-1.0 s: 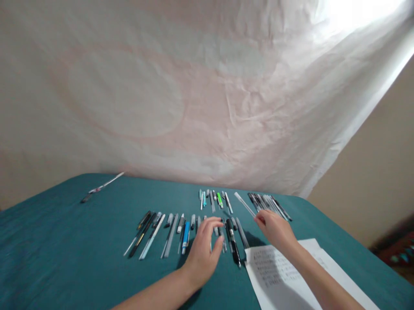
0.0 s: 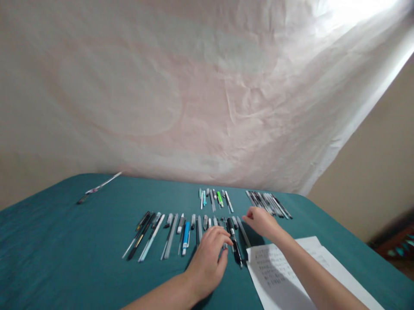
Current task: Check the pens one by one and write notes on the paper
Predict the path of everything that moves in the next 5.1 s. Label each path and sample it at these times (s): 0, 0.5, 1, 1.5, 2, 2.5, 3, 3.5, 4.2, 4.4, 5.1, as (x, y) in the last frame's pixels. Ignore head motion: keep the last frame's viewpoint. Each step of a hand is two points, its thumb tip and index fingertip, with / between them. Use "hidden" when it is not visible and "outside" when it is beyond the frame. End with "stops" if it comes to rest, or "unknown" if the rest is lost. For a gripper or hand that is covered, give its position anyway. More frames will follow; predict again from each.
frosted gray pen barrel: (243, 232) (247, 229) (251, 220) (244, 227) (245, 233) (209, 217) (201, 227) (205, 229) (208, 230) stops
thin black ink refill: hidden hidden hidden hidden hidden (258, 223) (244, 229) (242, 233) hidden hidden hidden
left hand: (224, 252)/(235, 249) (225, 251)/(236, 251) (229, 249)/(237, 245) (235, 251)/(234, 234) (234, 252)/(236, 236) (224, 229)/(223, 226) (216, 224)/(215, 222) (223, 230)/(220, 226) (218, 228)/(217, 224) (220, 230)/(218, 226) (222, 232)/(220, 228)
right hand: (246, 216)/(250, 218) (248, 234)/(247, 226) (250, 223)/(248, 223) (234, 228)/(235, 230) (240, 220)/(240, 222) (255, 217)/(252, 218) (249, 231)/(244, 236) (245, 235)/(240, 239) (246, 218)/(242, 220) (243, 226)/(236, 225) (242, 228)/(240, 229)

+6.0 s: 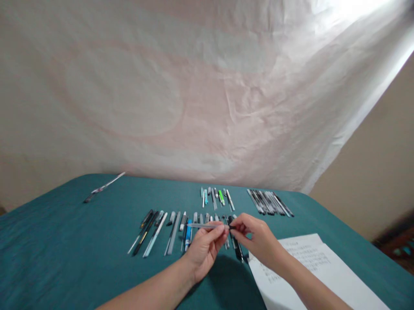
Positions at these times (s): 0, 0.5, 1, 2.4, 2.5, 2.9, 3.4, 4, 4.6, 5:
left hand: (223, 228)/(220, 225) (224, 229)/(221, 225) (225, 229)/(222, 226) (226, 229)/(223, 225) (227, 230)/(224, 226) (226, 230)/(223, 226) (226, 229)/(224, 226) (228, 232)/(226, 228) stops
right hand: (234, 232)/(233, 232) (235, 233)/(230, 231) (234, 231)/(232, 233) (235, 231)/(235, 236) (234, 229)/(235, 240) (234, 231)/(234, 233) (235, 228)/(234, 233) (235, 232)/(238, 239) stops

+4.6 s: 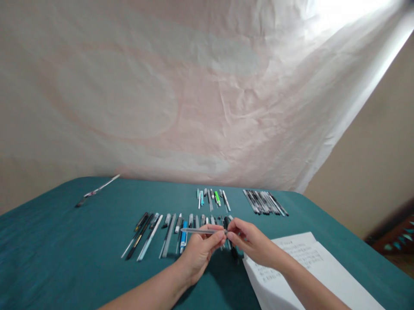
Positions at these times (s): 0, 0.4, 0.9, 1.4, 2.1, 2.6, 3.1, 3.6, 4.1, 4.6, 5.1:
frosted gray pen barrel: (204, 232) (204, 232) (205, 230) (209, 223) (243, 230) (287, 229) (345, 256) (351, 264) stops
small black pen end plug: hidden hidden hidden hidden (253, 247) (311, 228) (374, 258) (381, 265) stops
left hand: (223, 234)/(222, 230) (224, 235)/(223, 231) (225, 234)/(223, 229) (224, 227)/(225, 229) (251, 277)/(259, 281) outside/(272, 295) outside/(276, 295) outside/(272, 289) outside/(272, 289) outside/(271, 289) outside/(272, 289)
right hand: (229, 234)/(231, 239) (230, 236)/(232, 241) (230, 232)/(232, 246) (231, 229)/(232, 242) (238, 226)/(227, 216) (275, 228)/(270, 231) (320, 252)/(320, 257) (325, 257)/(330, 267) stops

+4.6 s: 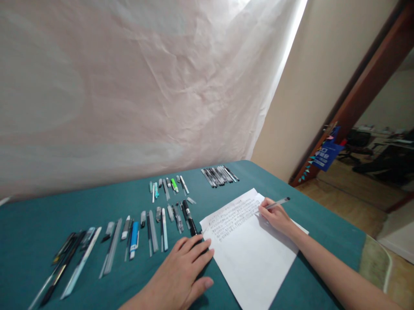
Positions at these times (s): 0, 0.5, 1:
right hand: (260, 208)/(264, 213) (261, 208)/(264, 213) (256, 201)/(255, 207)

